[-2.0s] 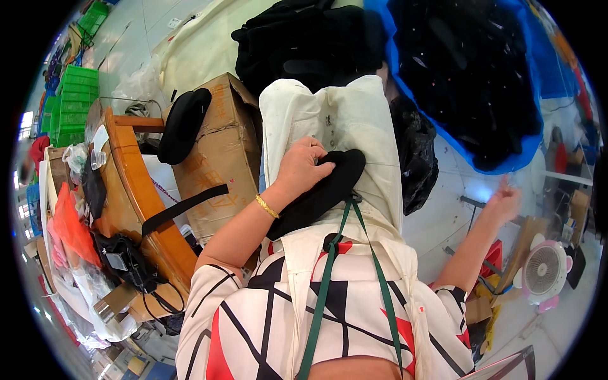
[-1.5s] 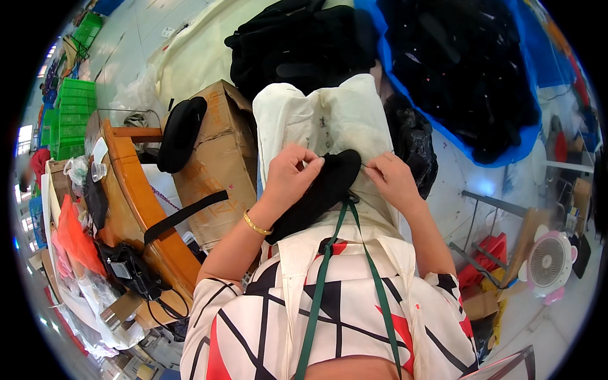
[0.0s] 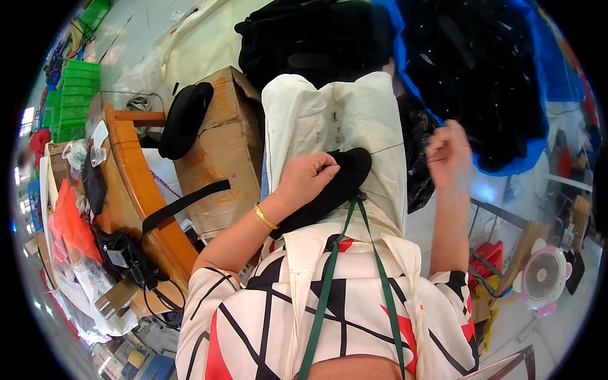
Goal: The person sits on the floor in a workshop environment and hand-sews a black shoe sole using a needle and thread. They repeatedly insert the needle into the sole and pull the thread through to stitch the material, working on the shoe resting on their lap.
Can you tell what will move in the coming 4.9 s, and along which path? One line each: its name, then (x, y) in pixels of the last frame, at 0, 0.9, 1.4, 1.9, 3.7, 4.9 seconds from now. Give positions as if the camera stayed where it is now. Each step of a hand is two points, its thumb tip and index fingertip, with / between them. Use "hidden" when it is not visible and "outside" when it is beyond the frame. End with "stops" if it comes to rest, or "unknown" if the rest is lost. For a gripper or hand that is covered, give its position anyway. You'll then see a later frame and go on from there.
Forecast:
black fabric shoe: (325, 192) (324, 193) (322, 191) (322, 194) hidden (320, 156)
sewing needle with black thread: (445, 124) (530, 127) (489, 108) (367, 149) (362, 139) (458, 140)
metal thread snips on green strap: (358, 195) (358, 195) (358, 195) (358, 195) (349, 165) (341, 193)
left hand: (336, 170)/(332, 169) (339, 167)/(333, 168) (338, 161)/(334, 160) (336, 155)/(334, 158) unknown
right hand: (450, 128)/(443, 130) (530, 134)/(525, 127) (508, 116)/(507, 115) (367, 176)/(371, 169) (351, 172)/(361, 170) (448, 155)/(448, 143)

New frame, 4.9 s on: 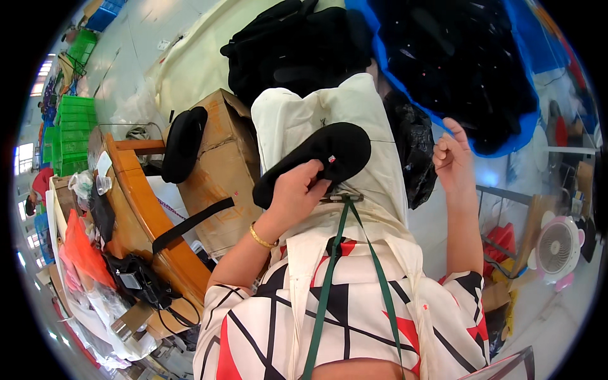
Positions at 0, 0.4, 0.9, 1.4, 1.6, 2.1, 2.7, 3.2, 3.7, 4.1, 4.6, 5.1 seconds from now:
black fabric shoe: (313, 161) (311, 175) outside hidden hidden hidden hidden hidden hidden hidden hidden hidden
sewing needle with black thread: (445, 125) (370, 152) (361, 114) (416, 135) (399, 148) (373, 146) (351, 143) (350, 142) (359, 146) stops
small black fabric bow: hidden hidden (339, 177) (334, 173) (337, 169) (327, 163) (324, 166) (326, 172) (325, 183) (313, 178) (315, 171) (320, 171)
metal thread snips on green strap: (342, 199) (342, 199) (342, 199) (342, 199) (342, 199) (342, 199) (342, 199) (342, 199) (342, 199) (336, 189) (344, 173) (335, 171)
left hand: (328, 186)/(322, 177) (316, 189)/(308, 194) (306, 164)/(306, 161) (332, 170)/(325, 167) (338, 172)/(331, 166) (314, 163)/(315, 155) (325, 169)/(322, 163) (324, 177)/(325, 172) (320, 189)/(320, 178) (314, 182)/(311, 178) (313, 174)/(309, 169) (318, 178)/(313, 171)
right hand: (436, 141)/(435, 130) (345, 181)/(354, 175) (491, 37)/(471, 42) (423, 133)/(416, 145) (400, 148)/(395, 157) (337, 164)/(335, 165) (340, 167)/(337, 163) (337, 171)/(337, 165) (349, 174)/(344, 171) (341, 188)/(346, 183) (338, 174)/(340, 170) (332, 175)/(340, 174)

